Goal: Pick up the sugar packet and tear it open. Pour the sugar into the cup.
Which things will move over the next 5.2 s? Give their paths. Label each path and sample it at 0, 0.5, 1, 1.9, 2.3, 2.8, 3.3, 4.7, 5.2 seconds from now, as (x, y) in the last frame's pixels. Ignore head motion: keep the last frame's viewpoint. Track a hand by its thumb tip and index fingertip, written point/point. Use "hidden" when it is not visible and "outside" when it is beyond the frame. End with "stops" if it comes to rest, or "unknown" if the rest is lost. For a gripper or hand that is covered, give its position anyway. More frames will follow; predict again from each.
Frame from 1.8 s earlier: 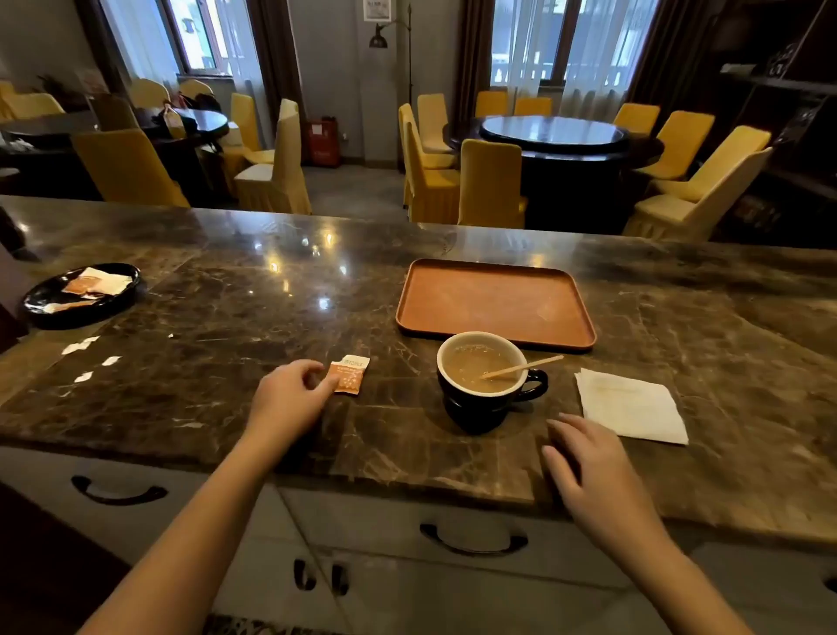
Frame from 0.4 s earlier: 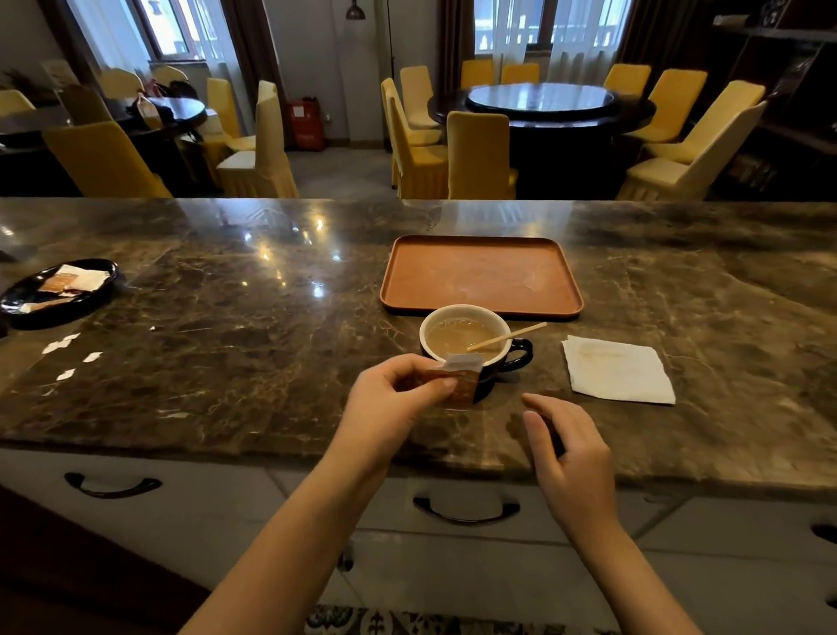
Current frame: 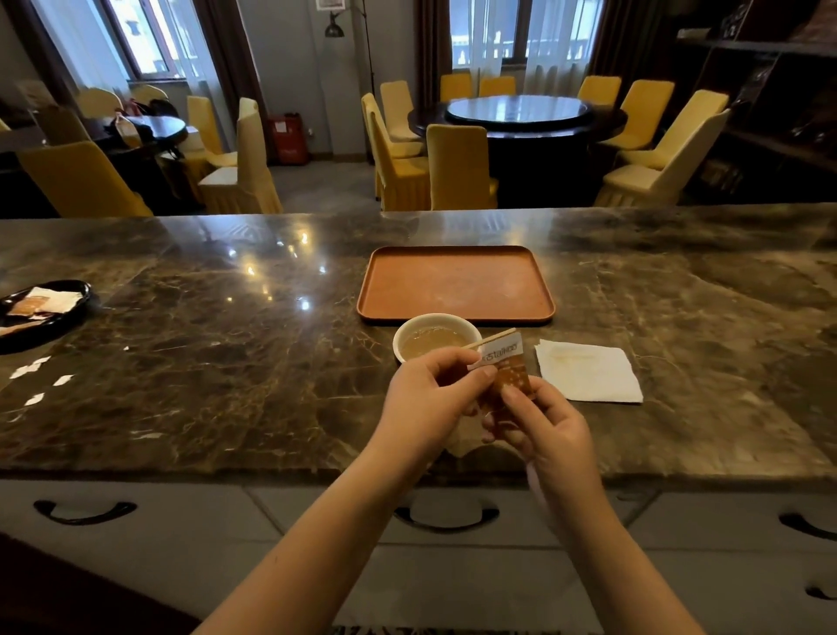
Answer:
orange and white sugar packet: (505, 365) (528, 304) (460, 292) (447, 307) stops
left hand: (490, 366)/(495, 356) (361, 324)/(353, 309) (374, 358)/(358, 330) stops
right hand: (505, 389)/(491, 377) (526, 315)/(523, 305) (465, 286)/(458, 283) (446, 306)/(448, 302) (443, 310)/(452, 309) (443, 307)/(441, 299) (444, 310)/(449, 312) (440, 318)/(453, 322) (442, 314)/(446, 309)

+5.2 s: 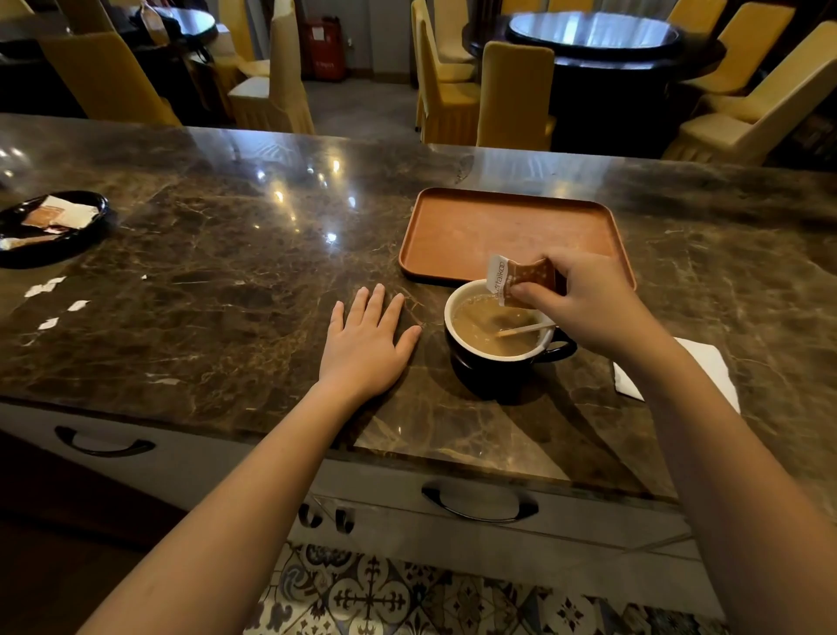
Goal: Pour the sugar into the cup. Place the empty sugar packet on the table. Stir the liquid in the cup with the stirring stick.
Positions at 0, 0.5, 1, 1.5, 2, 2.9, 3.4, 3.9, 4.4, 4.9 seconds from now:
orange and white sugar packet: (521, 279) (517, 286) (532, 274) (541, 278) (491, 310) (376, 357) (363, 352) (350, 337) (340, 338) (340, 338)
left hand: (415, 324)/(397, 288) (415, 323)/(397, 288) (415, 323)/(397, 288) (414, 323)/(397, 289) (391, 302)/(404, 290) (354, 353)/(364, 335) (343, 342)/(355, 328) (335, 322)/(330, 311) (422, 338)/(420, 298) (435, 351)/(423, 307)
right hand: (511, 285)/(515, 278) (509, 287)/(498, 270) (519, 277)/(518, 268) (531, 270)/(529, 259) (477, 301)/(485, 276) (382, 337)/(382, 341) (494, 328)/(487, 313) (578, 300)/(574, 292) (545, 295)/(524, 310) (539, 299)/(518, 307)

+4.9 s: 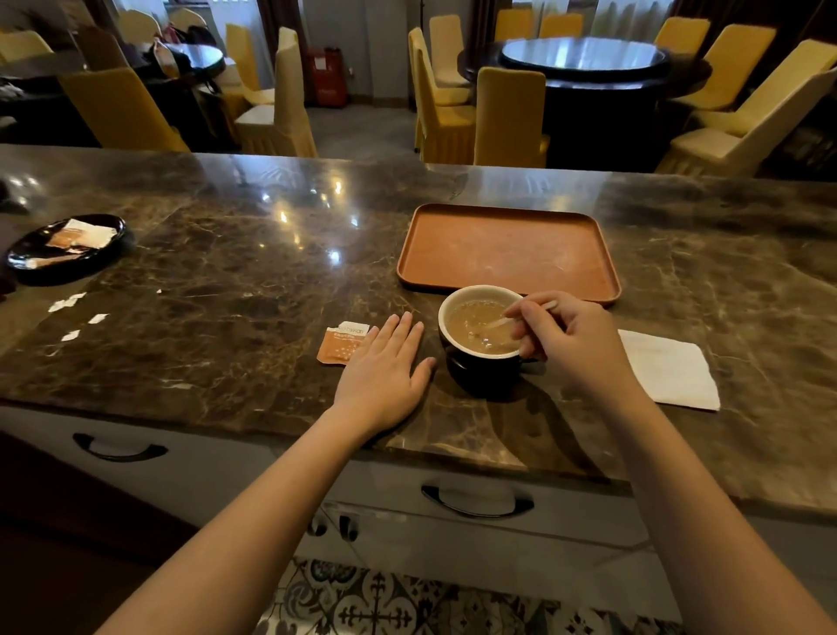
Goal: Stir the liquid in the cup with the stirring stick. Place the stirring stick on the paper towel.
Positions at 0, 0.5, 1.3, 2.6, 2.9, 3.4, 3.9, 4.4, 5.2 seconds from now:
wooden stirring stick: (515, 318) (534, 310) (520, 310) (546, 324) (543, 315) (543, 317) (568, 299) (579, 307) (722, 367)
right hand: (523, 301)/(505, 308) (546, 287)/(528, 298) (535, 289)/(518, 302) (547, 297)/(532, 317) (552, 290)/(536, 302) (548, 294)/(532, 308) (583, 284)/(566, 281) (596, 291)/(576, 287) (728, 388)/(713, 364)

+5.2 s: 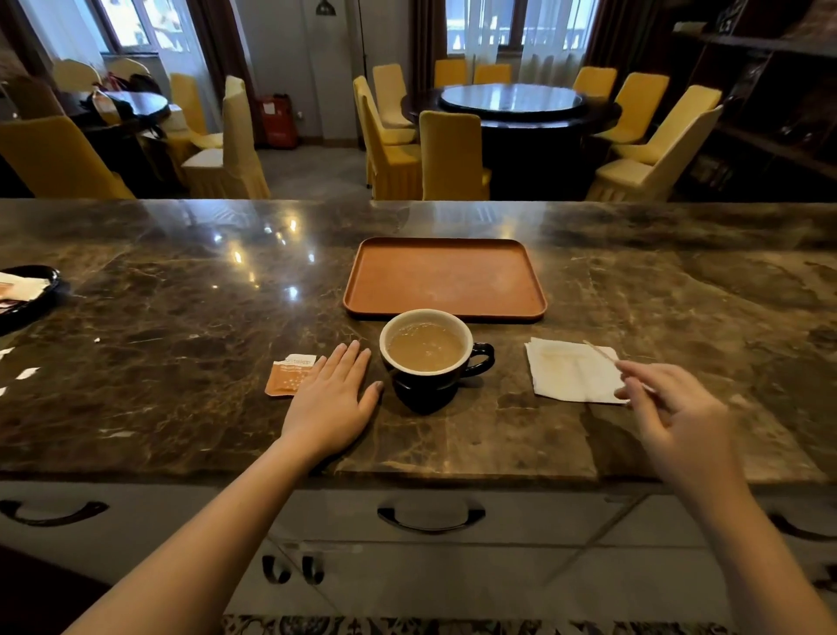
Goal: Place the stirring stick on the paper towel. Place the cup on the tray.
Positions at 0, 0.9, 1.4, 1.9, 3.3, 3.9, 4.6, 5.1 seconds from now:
wooden stirring stick: (617, 363) (613, 399) (612, 403) (601, 384) stops
black cup with white rim: (426, 356) (426, 356) (426, 356) (426, 356) (427, 354) (440, 340) (451, 267) (450, 260)
right hand: (629, 381)/(616, 362) (604, 444)/(607, 418) (614, 438)/(614, 412) (488, 349)/(484, 322) (474, 347)/(462, 356) (488, 336)/(474, 345) (493, 266)/(481, 276) (485, 261)/(477, 268)

